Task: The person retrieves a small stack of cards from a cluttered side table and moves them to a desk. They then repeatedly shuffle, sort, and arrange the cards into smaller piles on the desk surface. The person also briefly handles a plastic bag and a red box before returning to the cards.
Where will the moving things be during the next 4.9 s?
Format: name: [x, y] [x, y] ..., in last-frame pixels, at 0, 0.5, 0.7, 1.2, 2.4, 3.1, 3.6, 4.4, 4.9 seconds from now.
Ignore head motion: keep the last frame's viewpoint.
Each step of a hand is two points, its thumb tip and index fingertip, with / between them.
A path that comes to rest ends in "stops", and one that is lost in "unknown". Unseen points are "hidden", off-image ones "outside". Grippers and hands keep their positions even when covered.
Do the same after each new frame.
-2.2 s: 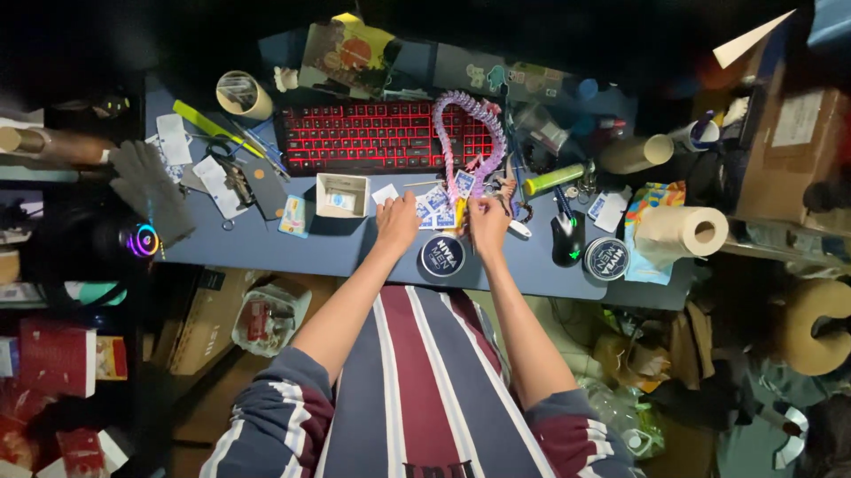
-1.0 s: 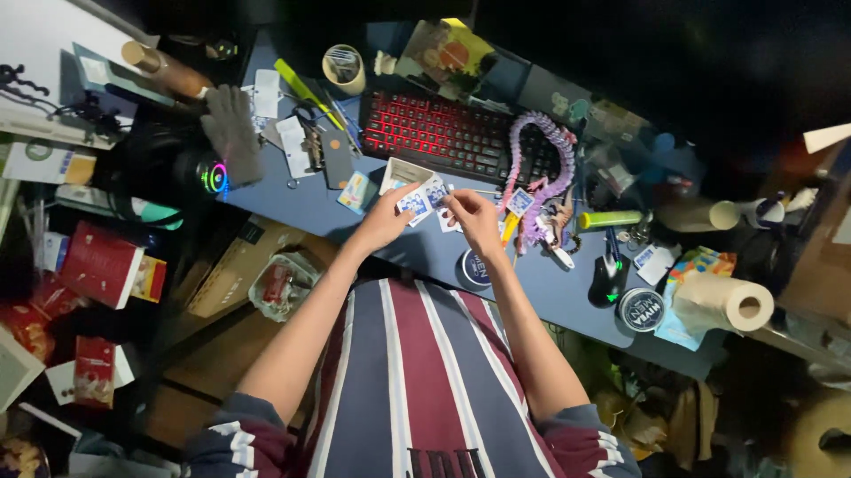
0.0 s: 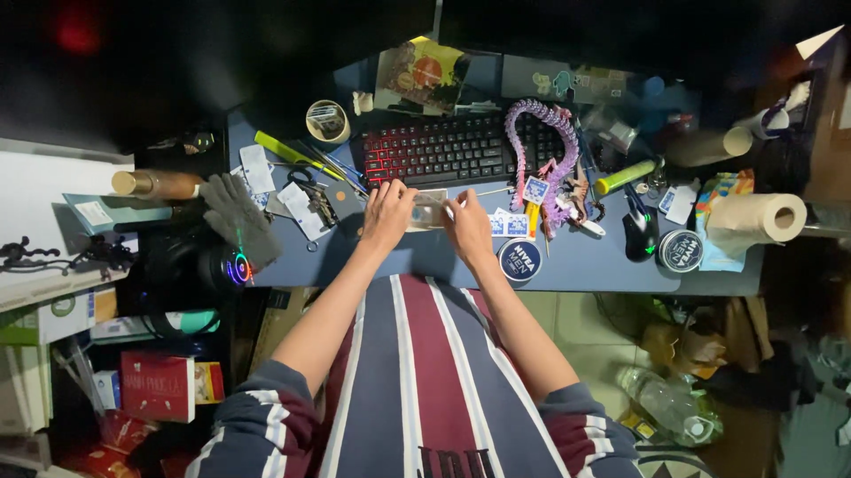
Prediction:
blue and white sachet strip: [509, 224] [509, 224] [509, 224] [502, 226] [490, 232] [423, 224] [422, 212] [429, 192] hidden
left hand: [413, 202]/[414, 195] [408, 198]/[412, 193] [408, 196]/[413, 193] [415, 204]/[414, 186] [476, 217]/[473, 193] [406, 219]/[408, 208] [415, 211]/[411, 205] [408, 203]/[413, 184] [450, 205]/[448, 189]
right hand: [444, 212]/[445, 206] [438, 205]/[449, 190] [439, 204]/[450, 190] [498, 228]/[501, 211] [486, 221]/[487, 208] [450, 219]/[453, 202] [440, 214]/[443, 209] [440, 203]/[446, 189] [520, 196]/[526, 184]

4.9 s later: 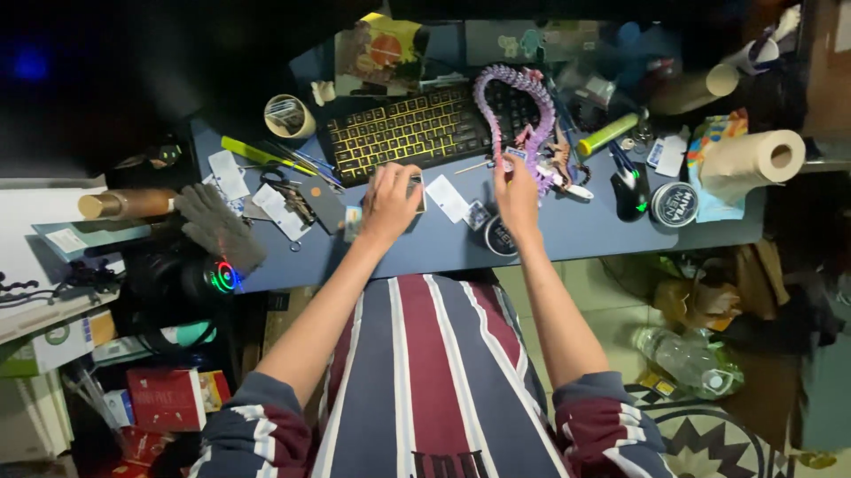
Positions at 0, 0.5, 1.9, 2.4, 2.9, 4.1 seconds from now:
single blue and white sachet: [477, 215] [482, 211] [386, 198] [390, 192] hidden hidden
single blue and white sachet: [512, 159] [517, 160] [422, 184] [412, 190] [406, 191] hidden
left hand: [422, 188]/[418, 172] [480, 225]/[477, 196] [383, 199]/[382, 192] [382, 191]/[376, 187] [383, 187]/[385, 180] [388, 212]/[378, 194]
right hand: [495, 169]/[500, 156] [522, 165]/[524, 146] [429, 190]/[433, 177] [412, 194]/[414, 186] [410, 199]/[414, 181] [442, 217]/[459, 202]

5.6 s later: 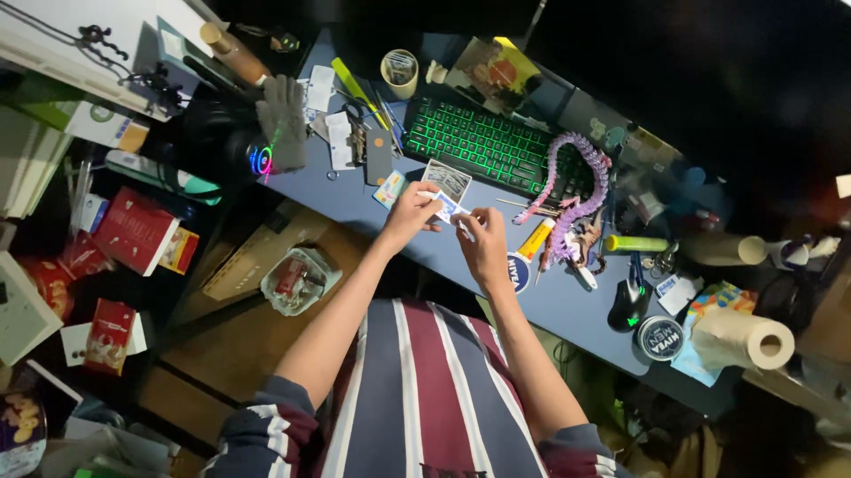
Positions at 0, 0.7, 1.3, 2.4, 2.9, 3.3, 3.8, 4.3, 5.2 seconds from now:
white-backed sachet strip: [445, 206] [433, 198] [445, 179] hidden hidden hidden hidden hidden hidden
white-backed sachet strip: [340, 141] [340, 141] [340, 141] [340, 141] [338, 132] [321, 137] [345, 128] [359, 132] [435, 163]
left hand: [444, 202]/[438, 191] [441, 201]/[441, 164] [434, 180]/[433, 174] [403, 155]/[396, 137] [348, 153]/[326, 152] [327, 146]/[319, 151] [331, 152]/[328, 134] [338, 144]/[323, 117] [421, 163]/[423, 152]
right hand: [460, 227]/[457, 217] [439, 199]/[448, 187] [455, 194]/[460, 192] [444, 192]/[467, 171] [402, 171]/[408, 152] [386, 173]/[386, 158] [364, 114]/[360, 132] [371, 136]/[383, 121] [453, 173]/[454, 160]

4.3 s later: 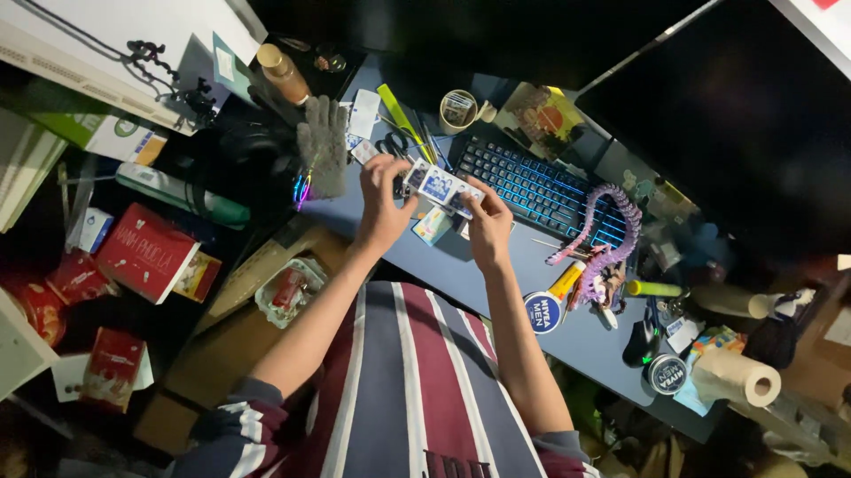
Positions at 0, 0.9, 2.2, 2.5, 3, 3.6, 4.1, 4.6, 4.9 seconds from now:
gray knit glove: [323, 146] [323, 146] [323, 146] [323, 146] [323, 146] [335, 123] [371, 172] stops
white-backed sachet strip: [444, 187] [502, 215] [489, 222] [490, 223] hidden hidden hidden hidden hidden
bunch of white and blue sachets: [363, 114] [363, 114] [363, 114] [363, 114] [363, 114] [363, 114] [363, 114] [367, 111] [358, 92]
left hand: [413, 192]/[407, 169] [486, 212]/[487, 200] [475, 218]/[489, 210] [476, 224]/[487, 214] [395, 180]/[391, 172] [342, 147]/[334, 131] [355, 163]/[355, 154] [365, 126]/[339, 114] [354, 100]/[339, 89]
right hand: [455, 192]/[466, 176] [521, 227]/[524, 215] [495, 236]/[506, 223] [495, 240]/[507, 227] [502, 236]/[524, 217] [444, 216]/[447, 199] [426, 215]/[426, 205] [436, 231]/[439, 218] [440, 222]/[440, 209]

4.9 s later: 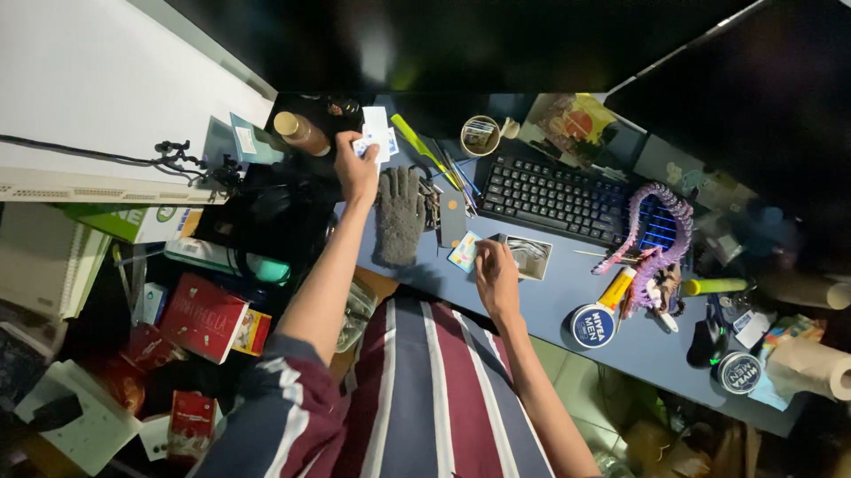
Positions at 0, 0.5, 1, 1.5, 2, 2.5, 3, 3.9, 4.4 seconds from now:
bunch of white and blue sachets: [376, 135] [479, 215] [502, 228] [561, 252] [566, 256] [535, 257] [538, 263] [531, 254] [531, 255]
left hand: [373, 143]/[357, 135] [471, 221]/[459, 205] [488, 226]/[488, 199] [544, 244]/[565, 231] [553, 255]/[559, 241] [526, 260]/[520, 260] [521, 263]/[521, 263] [503, 252]/[516, 233] [504, 250]/[515, 230]
right hand: [478, 256]/[477, 244] [483, 217]/[494, 206] [562, 242]/[565, 238] [556, 263]/[568, 246] [570, 264]/[571, 261] [601, 270]/[599, 262] [581, 274]/[570, 264] [535, 270]/[558, 249] [534, 263]/[551, 250]

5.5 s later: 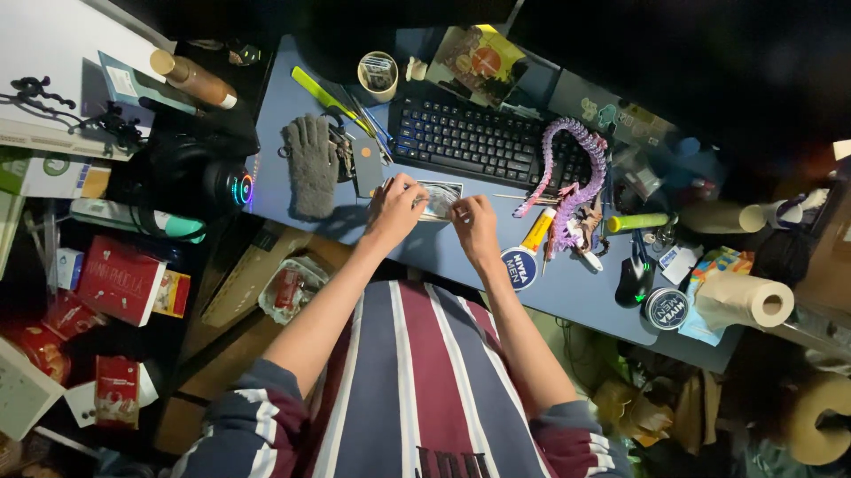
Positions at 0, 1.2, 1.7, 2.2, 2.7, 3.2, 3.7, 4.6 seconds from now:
stack of blue and white sachets: [378, 72] [378, 72] [378, 72] [382, 72] [375, 72] [412, 122] [433, 171] [443, 207]
left hand: [425, 202]/[422, 200] [421, 205]/[433, 179] [421, 168]/[413, 148] [376, 77]/[378, 60] [365, 74]/[361, 64] [391, 127]/[380, 117] [428, 176]/[420, 153] [439, 212]/[449, 195]
right hand: [450, 213]/[453, 206] [452, 205]/[460, 195] [448, 212]/[467, 185] [471, 216]/[484, 211] [469, 195]/[475, 184] [426, 144]/[435, 123] [433, 176]/[444, 166] [446, 203]/[445, 211]

